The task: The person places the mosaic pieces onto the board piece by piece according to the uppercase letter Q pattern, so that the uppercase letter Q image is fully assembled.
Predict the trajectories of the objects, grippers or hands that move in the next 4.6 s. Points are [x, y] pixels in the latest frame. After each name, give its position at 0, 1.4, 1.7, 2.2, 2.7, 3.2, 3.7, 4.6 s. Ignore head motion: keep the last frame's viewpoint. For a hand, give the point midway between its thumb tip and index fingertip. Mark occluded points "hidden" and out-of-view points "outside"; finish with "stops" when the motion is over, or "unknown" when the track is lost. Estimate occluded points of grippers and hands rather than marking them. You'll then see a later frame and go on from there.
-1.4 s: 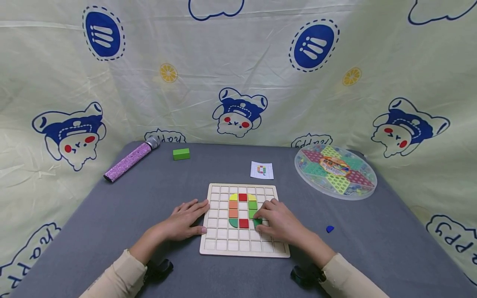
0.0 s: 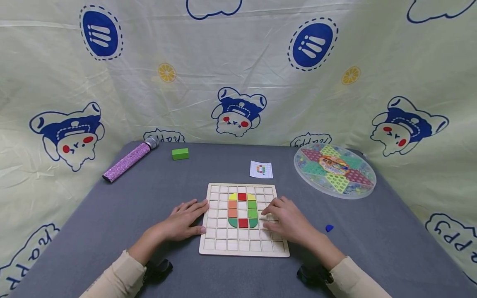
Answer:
blue quarter-circle mosaic piece: [329, 228] [329, 228] [330, 227] [331, 226] [323, 225] [292, 223] [265, 227] [254, 234]
right hand: [270, 219] [332, 227] [334, 227] [337, 228] [330, 226] [299, 224] [273, 226] [261, 232]

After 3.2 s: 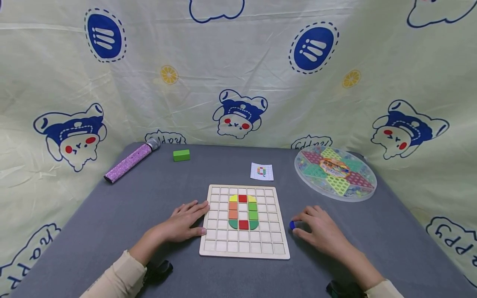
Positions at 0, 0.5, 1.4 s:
blue quarter-circle mosaic piece: [292, 225] [265, 229] [254, 235]
right hand: [300, 226] [274, 228] [262, 233]

